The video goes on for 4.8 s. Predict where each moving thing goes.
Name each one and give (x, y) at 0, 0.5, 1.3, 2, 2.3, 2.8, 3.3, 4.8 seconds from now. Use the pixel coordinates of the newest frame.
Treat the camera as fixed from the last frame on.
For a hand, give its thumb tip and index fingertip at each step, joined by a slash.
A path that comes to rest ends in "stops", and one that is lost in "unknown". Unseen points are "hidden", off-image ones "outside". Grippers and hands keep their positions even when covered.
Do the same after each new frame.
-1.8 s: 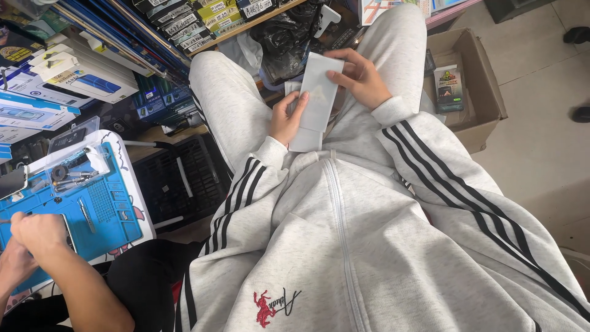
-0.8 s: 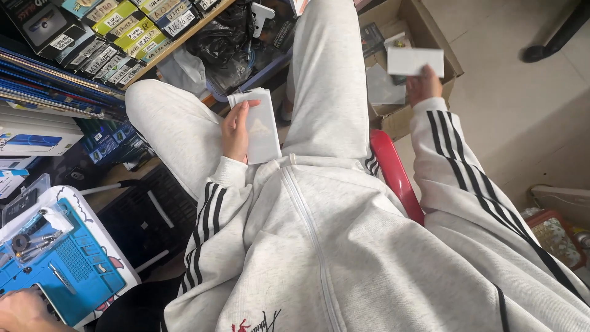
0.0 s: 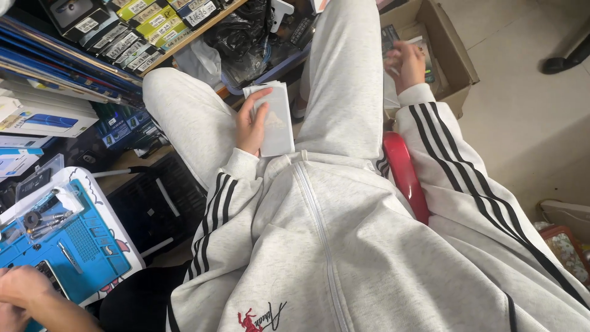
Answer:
stack of white sleeved screen protectors: (269, 119) (262, 121) (267, 133) stops
translucent white sleeve: (273, 120) (267, 119) (277, 109) (284, 112) (280, 108) (269, 104) (272, 104) (264, 100)
black screen protector with gold logo: hidden hidden hidden (287, 88) (282, 75) (308, 38) (282, 70) (268, 66)
left hand: (265, 104)/(271, 91) (263, 100)/(259, 88) (275, 104)/(277, 98) (283, 111)/(285, 103) (275, 105)/(280, 100) (261, 99)/(268, 97) (268, 101)/(269, 119) (259, 97)/(267, 100)
right hand: (400, 46)/(395, 44) (270, 89)/(270, 84) (277, 74)/(275, 76) (296, 46)/(298, 60) (287, 60)/(285, 67) (326, 23)/(319, 23) (290, 56)/(298, 20) (269, 106)/(250, 87)

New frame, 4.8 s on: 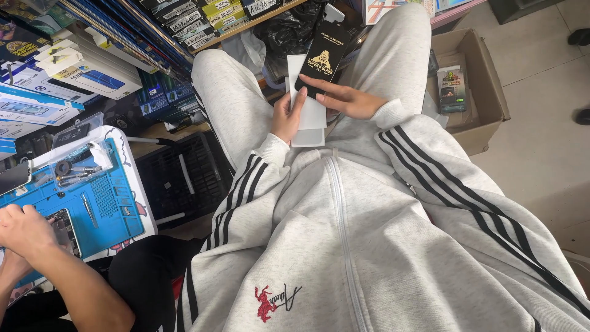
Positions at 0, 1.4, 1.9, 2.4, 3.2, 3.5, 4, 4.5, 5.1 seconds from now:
right hand: (318, 98)/(301, 78) (334, 63)/(331, 34) (325, 79)/(314, 55) (318, 95)/(305, 67) (318, 93)/(306, 66) (321, 92)/(304, 76) (321, 82)/(316, 51) (330, 69)/(316, 51) (319, 107)/(302, 83)

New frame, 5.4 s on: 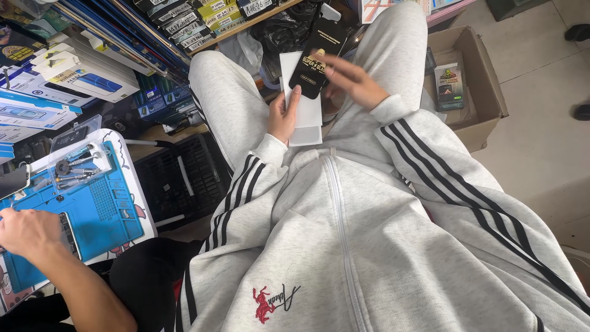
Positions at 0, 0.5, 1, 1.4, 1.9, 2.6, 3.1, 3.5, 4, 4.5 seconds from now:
black screen protector with gold logo: (315, 59) (313, 58) (316, 59) (311, 58) (319, 61) (318, 62) (326, 66) (321, 62) (327, 67) (319, 61)
left hand: (298, 89)/(304, 94) (295, 87)/(300, 99) (301, 84)/(304, 98) (295, 86)/(300, 98) (299, 90)/(306, 93) (299, 90)/(306, 92) (305, 88)/(308, 101) (302, 87)/(306, 98) (305, 92)/(301, 110) (300, 90)/(306, 96)
right hand: (325, 72)/(313, 56) (312, 98)/(297, 76) (328, 65)/(332, 28) (310, 97)/(297, 65) (329, 66)/(319, 44) (315, 109)/(297, 78) (334, 57)/(337, 22) (312, 97)/(298, 76) (332, 58)/(327, 31) (315, 101)/(301, 68)

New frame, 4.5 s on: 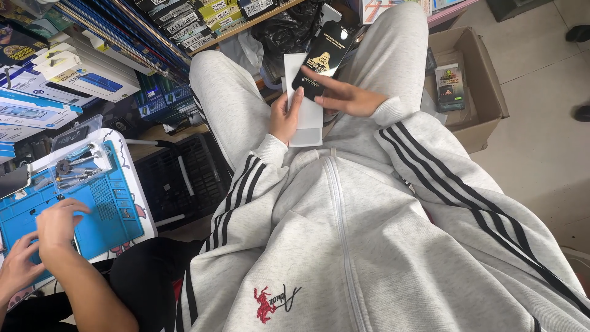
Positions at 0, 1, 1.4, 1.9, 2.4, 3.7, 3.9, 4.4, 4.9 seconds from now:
right hand: (316, 101)/(302, 68) (312, 97)/(299, 68) (325, 70)/(317, 42) (311, 101)/(294, 84) (334, 59)/(327, 36) (331, 61)/(338, 24) (330, 63)/(342, 22) (315, 110)/(296, 84) (342, 50)/(371, 11)

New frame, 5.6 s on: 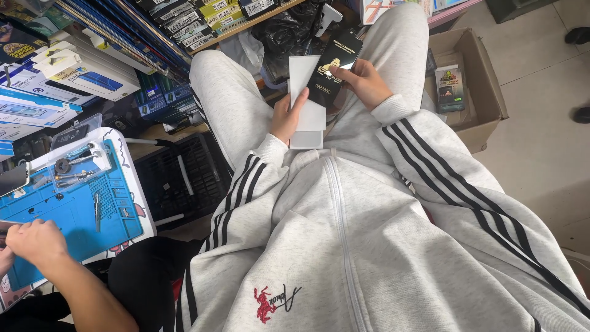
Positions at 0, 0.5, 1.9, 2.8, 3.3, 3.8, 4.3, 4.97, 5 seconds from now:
stack of white sleeved screen protectors: (305, 127) (302, 120) (302, 119) (301, 119) (301, 119) (306, 121) (308, 114) stops
translucent white sleeve: (308, 94) (308, 109) (315, 112) (314, 113) (309, 111) (316, 104) (351, 51) (444, 128) (443, 129)
black screen protector with gold logo: (333, 69) (352, 46) (344, 56) (325, 76) (311, 104) hidden hidden hidden hidden
left hand: (306, 89)/(312, 92) (310, 95)/(314, 96) (315, 98)/(320, 96) (313, 98)/(319, 94) (307, 92)/(312, 93) (314, 96)/(319, 95) (308, 89)/(313, 100) (314, 89)/(326, 92) (314, 89)/(325, 93)
right hand: (331, 68)/(331, 71) (353, 44)/(352, 45) (345, 54)/(346, 53) (330, 67)/(335, 36) (319, 95)/(310, 69) (326, 77)/(326, 76) (357, 49)/(351, 46) (446, 127)/(449, 130) (445, 129)/(448, 133)

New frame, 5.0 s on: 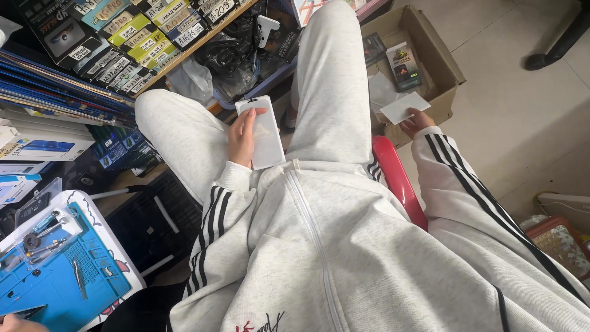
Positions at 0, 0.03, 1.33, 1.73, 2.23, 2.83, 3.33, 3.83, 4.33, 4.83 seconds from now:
stack of white sleeved screen protectors: (260, 132) (260, 132) (254, 132) (253, 136) (256, 144) (258, 143) stops
translucent white sleeve: (405, 108) (403, 109) (373, 105) stops
translucent white sleeve: (263, 134) (263, 134) (258, 131) (261, 125) (261, 121) (267, 124) (268, 121) (269, 120) (260, 119) (267, 123)
black screen protector with gold logo: hidden hidden hidden hidden hidden (269, 109) (268, 100) (271, 79) (289, 51) (270, 83)
left hand: (255, 109)/(269, 108) (255, 109)/(269, 109) (255, 115)/(254, 106) (254, 115)/(240, 99) (260, 117)/(260, 105) (269, 122)/(268, 111) (265, 120)/(269, 116) (265, 119)/(268, 113) (256, 115)/(262, 113) (261, 117)/(269, 117)
right hand: (406, 107)/(411, 108) (406, 109)/(410, 111) (258, 99)/(257, 94) (261, 96)/(261, 89) (264, 88)/(262, 87) (272, 76)/(274, 84) (271, 75)/(268, 77) (276, 68)/(271, 67) (300, 40)/(296, 40) (274, 71)/(271, 71)

